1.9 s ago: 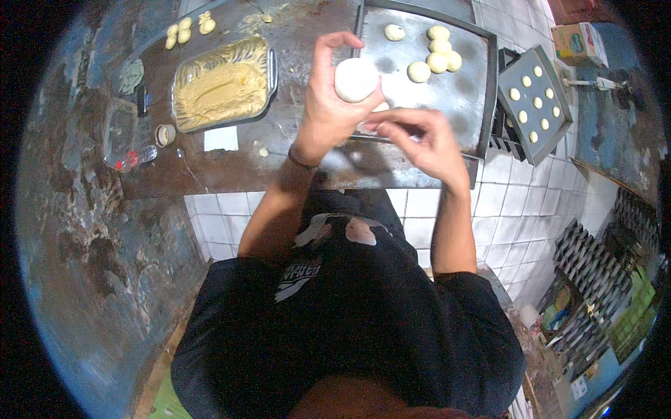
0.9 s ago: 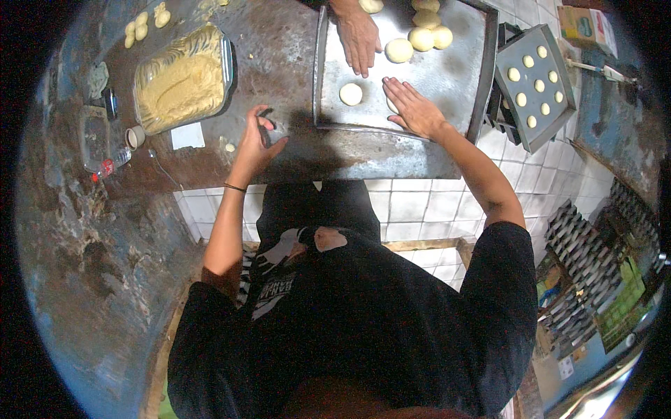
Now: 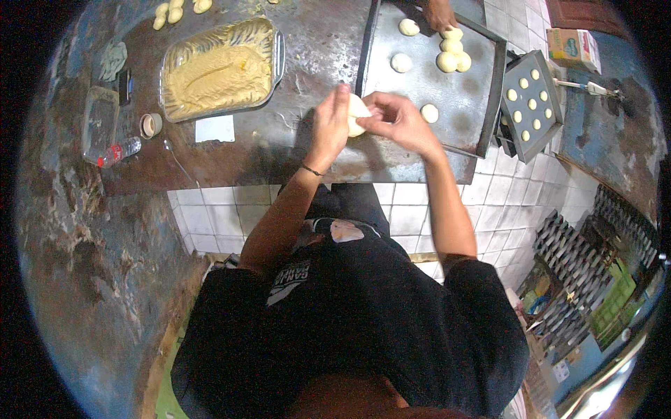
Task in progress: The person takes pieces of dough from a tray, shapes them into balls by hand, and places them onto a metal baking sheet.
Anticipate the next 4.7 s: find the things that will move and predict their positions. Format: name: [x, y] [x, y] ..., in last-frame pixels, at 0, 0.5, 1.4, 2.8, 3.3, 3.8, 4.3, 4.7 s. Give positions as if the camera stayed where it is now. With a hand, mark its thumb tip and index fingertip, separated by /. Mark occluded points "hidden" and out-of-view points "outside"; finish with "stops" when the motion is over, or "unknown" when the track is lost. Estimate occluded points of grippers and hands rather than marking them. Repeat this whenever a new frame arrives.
pale dough ball: [356, 115] [214, 131] [172, 158] [214, 125] [282, 124] [332, 108] [343, 113] [363, 90]
metal spoon: hidden hidden [286, 93] [282, 134] hidden hidden hidden hidden
left hand: [337, 87]/[353, 98] [191, 100]/[217, 93] [188, 154]/[182, 145] [229, 133]/[222, 118] [298, 141]/[298, 113] [322, 100]/[335, 91] [343, 100]/[347, 91] [402, 94]/[379, 68]
right hand: [363, 123]/[362, 112] [210, 85]/[221, 101] [294, 104]/[288, 94] [284, 138]/[285, 121] [289, 127]/[290, 104] [336, 125]/[331, 89] [353, 127]/[345, 91] [375, 106]/[368, 80]

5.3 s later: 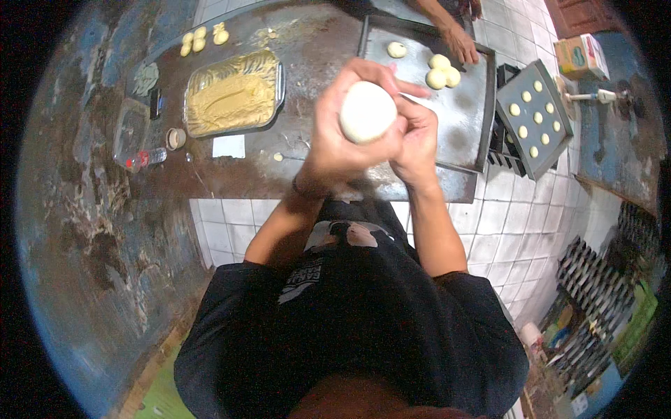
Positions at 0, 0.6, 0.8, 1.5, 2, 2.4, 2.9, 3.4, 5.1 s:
pale dough ball: [367, 111] [457, 134] [467, 140] [457, 138] stops
pale dough ball: [436, 79] [436, 79] [436, 79] [436, 79] [428, 80] [344, 105] [233, 131] [199, 157] [222, 146]
metal spoon: hidden hidden hidden hidden hidden hidden hidden [293, 154] [273, 161]
left hand: [404, 123]/[392, 79] [455, 149]/[461, 111] [432, 144]/[432, 99] [314, 150]/[296, 123] [308, 141]/[291, 119] [327, 83]/[344, 97] [234, 122]/[237, 108] [212, 158]/[207, 149] [238, 150]/[233, 141]
right hand: [374, 118]/[369, 100] [452, 143]/[461, 126] [459, 141]/[469, 132] [454, 115]/[457, 112] [425, 82]/[429, 82] [346, 116]/[351, 109] [223, 104]/[232, 112] [302, 156]/[302, 148] [274, 164]/[276, 145]

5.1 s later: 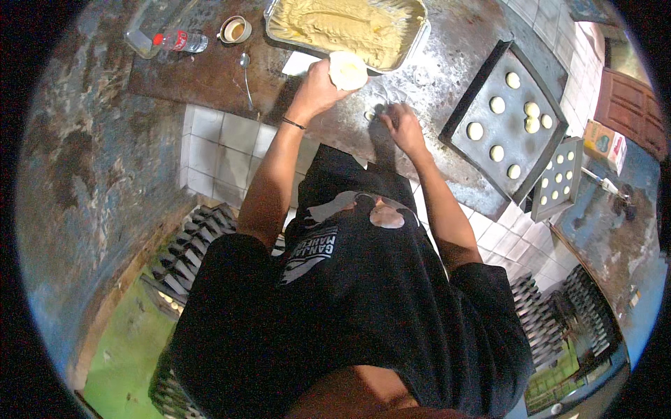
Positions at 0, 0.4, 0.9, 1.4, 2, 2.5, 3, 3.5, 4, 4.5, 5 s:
pale dough ball: [347, 70] [437, 112] [504, 140] [514, 153] [551, 154] [546, 159] [532, 144] stops
pale dough ball: [532, 109] [532, 109] [532, 109] [532, 109] [532, 109] [532, 109] [532, 109] [532, 109] [514, 109] [480, 90] [339, 93]
left hand: [367, 86]/[356, 70] [440, 131]/[445, 103] [492, 125]/[494, 123] [509, 137]/[507, 133] [554, 165]/[559, 143] [527, 154]/[543, 131] [495, 131]/[510, 93] [476, 126]/[479, 89] [515, 101]/[507, 89] [436, 41]/[473, 56] [352, 106]/[340, 78]
right hand: [379, 116]/[389, 98] [444, 116]/[449, 99] [499, 149]/[511, 123] [505, 160]/[521, 135] [533, 145]/[535, 132] [538, 168]/[548, 151] [526, 145]/[535, 140] [529, 127]/[535, 115] [524, 113]/[518, 107] [503, 65]/[484, 70] [387, 123]/[391, 114]

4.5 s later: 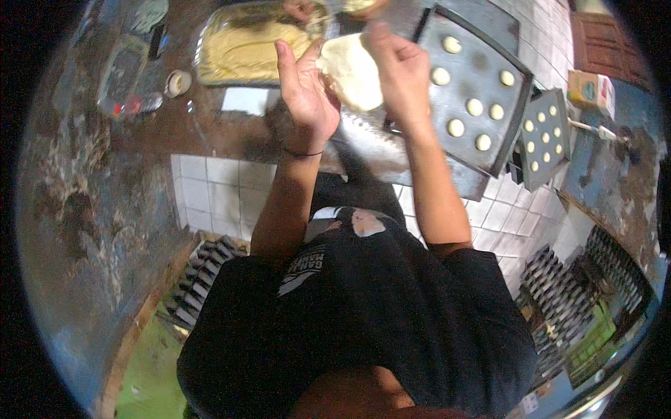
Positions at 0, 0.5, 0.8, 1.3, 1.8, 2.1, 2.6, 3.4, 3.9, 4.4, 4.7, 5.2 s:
pale dough ball: [352, 71] [249, 123] [210, 124] [211, 120] [213, 112] [208, 114] [212, 113] [231, 92] [244, 89] [273, 110] [262, 98] [292, 81]
metal spoon: hidden [313, 129] [317, 112] [324, 126] [325, 130] [310, 122] [325, 54] [229, 89] [342, 131] [335, 141] stops
left hand: [284, 47]/[335, 41] [265, 131]/[249, 109] [228, 125]/[220, 111] [224, 122]/[220, 114] [227, 117]/[222, 108] [223, 117]/[218, 107] [225, 120]/[222, 109] [245, 99]/[237, 84] [258, 101]/[256, 86] [280, 143]/[295, 113] [270, 102]/[284, 93] [299, 82]/[313, 68]
right hand: [361, 33]/[353, 49] [325, 134]/[329, 123] [331, 123]/[335, 115] [335, 140]/[342, 132] [334, 138]/[335, 129] [330, 131]/[327, 121] [336, 61]/[333, 52] [270, 100]/[253, 86] [346, 140]/[350, 131] [269, 126]/[276, 95] [265, 112]/[280, 82] [308, 81]/[309, 56]

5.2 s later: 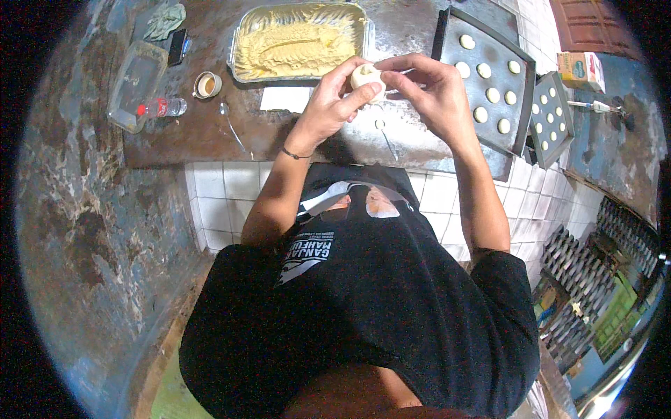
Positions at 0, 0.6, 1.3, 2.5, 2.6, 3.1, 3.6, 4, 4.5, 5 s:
pale dough ball: [367, 81] [465, 58] [525, 79] hidden hidden hidden hidden hidden hidden hidden
left hand: [375, 82]/[377, 71] [489, 59]/[475, 43] [524, 87]/[525, 62] [374, 206]/[363, 205] [400, 197]/[390, 198] [403, 169]/[400, 177] [384, 256]/[381, 250] [362, 276]/[359, 275] [379, 265]/[378, 263] [360, 277]/[359, 274]
right hand: [387, 80]/[384, 60] [478, 73]/[468, 63] [529, 85]/[531, 70] [521, 47]/[508, 40] [500, 39]/[487, 39] [423, 6]/[419, 19] [276, 73]/[284, 81] [257, 178]/[265, 176] [256, 174]/[263, 174] [270, 162]/[277, 160]

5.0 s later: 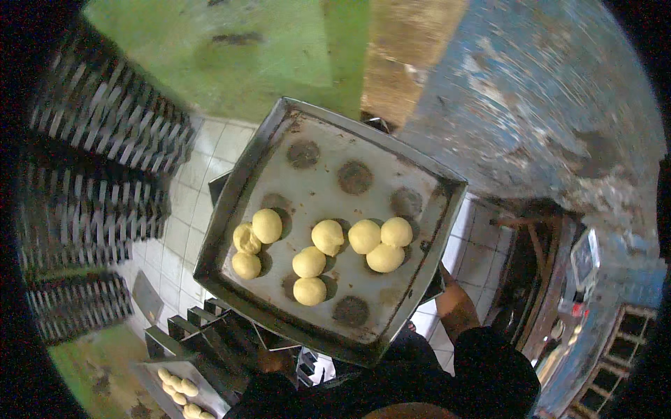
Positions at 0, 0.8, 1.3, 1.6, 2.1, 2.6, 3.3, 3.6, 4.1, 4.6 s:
stack of metal baking trays: [330, 230] [393, 256] [358, 292] [342, 273] [315, 258] [427, 408] stops
pale dough ball: [327, 237] [415, 393] [247, 390] [224, 344] [200, 354] hidden [340, 394] outside outside [577, 341]
left hand: [252, 287]/[251, 281] [295, 187]/[304, 178] [335, 169]/[346, 167] [345, 157]/[356, 156] [339, 129]/[349, 127] [285, 96]/[301, 88] [426, 398]/[440, 358] outside [456, 396]/[448, 398] [445, 276]/[467, 264]
right hand: [419, 223]/[409, 222] [425, 363]/[426, 345] [287, 381]/[294, 371] [264, 342]/[270, 332] [252, 350]/[258, 350] [284, 361]/[302, 352] outside/[444, 398] outside outside/[451, 418] [389, 296]/[384, 306]

